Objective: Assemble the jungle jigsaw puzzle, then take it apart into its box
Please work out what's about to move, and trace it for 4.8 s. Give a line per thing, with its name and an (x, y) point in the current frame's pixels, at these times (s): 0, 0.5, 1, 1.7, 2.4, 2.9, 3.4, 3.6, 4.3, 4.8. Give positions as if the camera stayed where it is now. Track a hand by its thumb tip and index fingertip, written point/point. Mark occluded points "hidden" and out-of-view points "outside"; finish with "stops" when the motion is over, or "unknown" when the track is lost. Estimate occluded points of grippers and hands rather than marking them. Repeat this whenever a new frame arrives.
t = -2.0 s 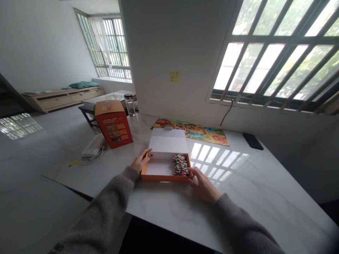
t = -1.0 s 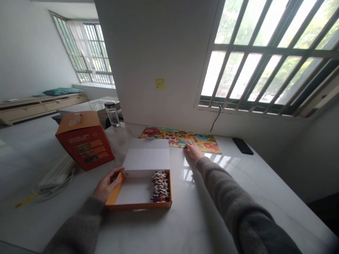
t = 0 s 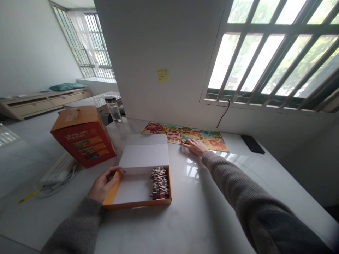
jungle jigsaw puzzle: (205, 140) (205, 140) (213, 165) (214, 190) stops
stack of jigsaw pieces: hidden hidden hidden hidden (188, 204) (190, 218) (190, 210) (191, 211) (182, 208) (179, 211)
left hand: (121, 175)/(121, 168) (121, 175)/(121, 168) (120, 175)/(119, 168) (183, 219)/(191, 211) (182, 213)/(187, 210) (186, 216)/(189, 214) (185, 213)/(189, 211) (184, 212)/(188, 210) (184, 210)/(182, 191) (183, 207)/(178, 194)
right hand: (190, 146)/(183, 144) (186, 153)/(186, 146) (195, 200)/(193, 183) (187, 242)/(180, 219) (192, 211)/(192, 202) (202, 194)/(200, 198) (200, 200)/(198, 198) (206, 206)/(196, 200) (200, 222)/(188, 210) (210, 214)/(202, 203)

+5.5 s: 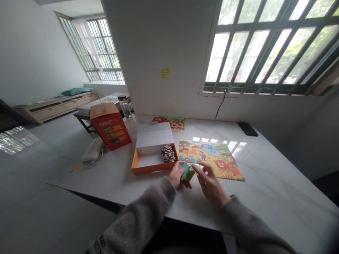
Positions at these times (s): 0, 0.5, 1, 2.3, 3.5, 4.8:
stack of jigsaw pieces: (187, 174) (189, 171) (187, 171) (176, 164) (185, 169) (174, 164)
left hand: (186, 166)/(185, 164) (191, 173)/(186, 165) (191, 173)/(186, 164) (174, 164)/(172, 155) (182, 163)/(182, 159) (174, 157)/(171, 154)
right hand: (201, 175)/(194, 165) (212, 169)/(207, 164) (209, 165)/(207, 164) (182, 156)/(179, 149) (196, 167)/(189, 159) (187, 145)/(186, 146)

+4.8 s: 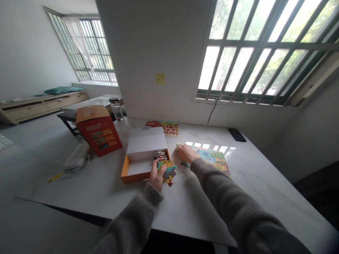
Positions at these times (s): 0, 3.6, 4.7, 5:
stack of jigsaw pieces: (167, 171) (208, 158) (200, 164) (195, 166)
left hand: (167, 164)/(163, 160) (208, 149)/(201, 152) (199, 157)/(196, 160) (199, 163)/(194, 159)
right hand: (180, 150)/(179, 151) (210, 157)/(208, 155) unknown

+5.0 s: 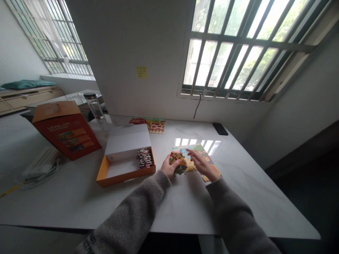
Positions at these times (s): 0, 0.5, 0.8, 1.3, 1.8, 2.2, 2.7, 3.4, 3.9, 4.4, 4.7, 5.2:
left hand: (182, 158)/(178, 154) (183, 163)/(177, 157) (181, 162)/(176, 157) (181, 163)/(177, 157) (181, 162)/(177, 157) (176, 152)/(177, 154) (180, 163)/(176, 152) (176, 165)/(175, 151) (176, 165)/(177, 150) (175, 165)/(177, 152) (175, 166)/(177, 153) (176, 159)/(171, 149)
right hand: (192, 155)/(187, 149) (201, 150)/(197, 145) (201, 148)/(200, 146) (204, 142)/(205, 138) (209, 138)/(213, 133) (181, 154)/(181, 146) (184, 161)/(180, 150) (203, 158)/(208, 155) (185, 159)/(184, 156) (192, 150)/(187, 146) (187, 154)/(186, 146) (189, 146)/(192, 151)

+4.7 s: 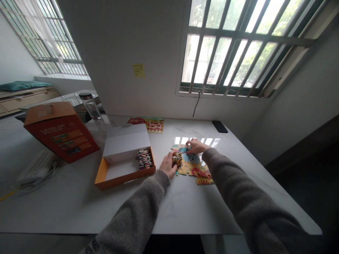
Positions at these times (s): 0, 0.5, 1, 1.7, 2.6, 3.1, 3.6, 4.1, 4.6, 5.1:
jungle jigsaw puzzle: (193, 164) (193, 164) (193, 164) (193, 164) (193, 164) (193, 164) (193, 164) (193, 172) (196, 169) (191, 171)
left hand: (175, 166)/(177, 153) (175, 159)/(170, 149) (175, 162)/(171, 147) (174, 167)/(175, 150) (176, 165)/(173, 148) (174, 165)/(172, 149) (176, 170)/(175, 151) (176, 168)/(177, 157) (175, 167)/(175, 155) (175, 156)/(172, 150)
right hand: (187, 154)/(186, 146) (189, 146)/(192, 151) (187, 157)/(185, 155) (187, 163)/(185, 161) (177, 150)/(176, 144) (188, 143)/(187, 145) (190, 160)/(187, 157) (188, 159)/(190, 157) (195, 149)/(192, 151) (191, 146)/(188, 148)

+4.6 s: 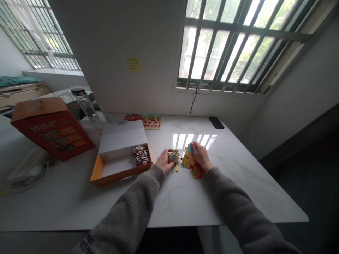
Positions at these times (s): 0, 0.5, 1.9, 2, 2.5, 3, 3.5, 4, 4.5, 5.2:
jungle jigsaw puzzle: (192, 163) (187, 165) (190, 175) (190, 175) (190, 175) (190, 175) (191, 176) (197, 175) stops
left hand: (172, 163)/(172, 151) (172, 152)/(169, 146) (170, 150)/(169, 146) (172, 149)/(172, 147) (177, 155)/(174, 148) (178, 155)/(170, 144) (173, 163)/(173, 145) (174, 156)/(170, 146) (177, 157)/(171, 148) (176, 166)/(174, 146)
right hand: (191, 144)/(189, 146) (188, 142)/(184, 144) (184, 144)/(181, 145) (181, 146)/(178, 146) (186, 145)/(183, 142) (181, 151)/(178, 144) (189, 183)/(189, 172) (188, 156)/(184, 152) (192, 149)/(187, 142) (179, 155)/(175, 148)

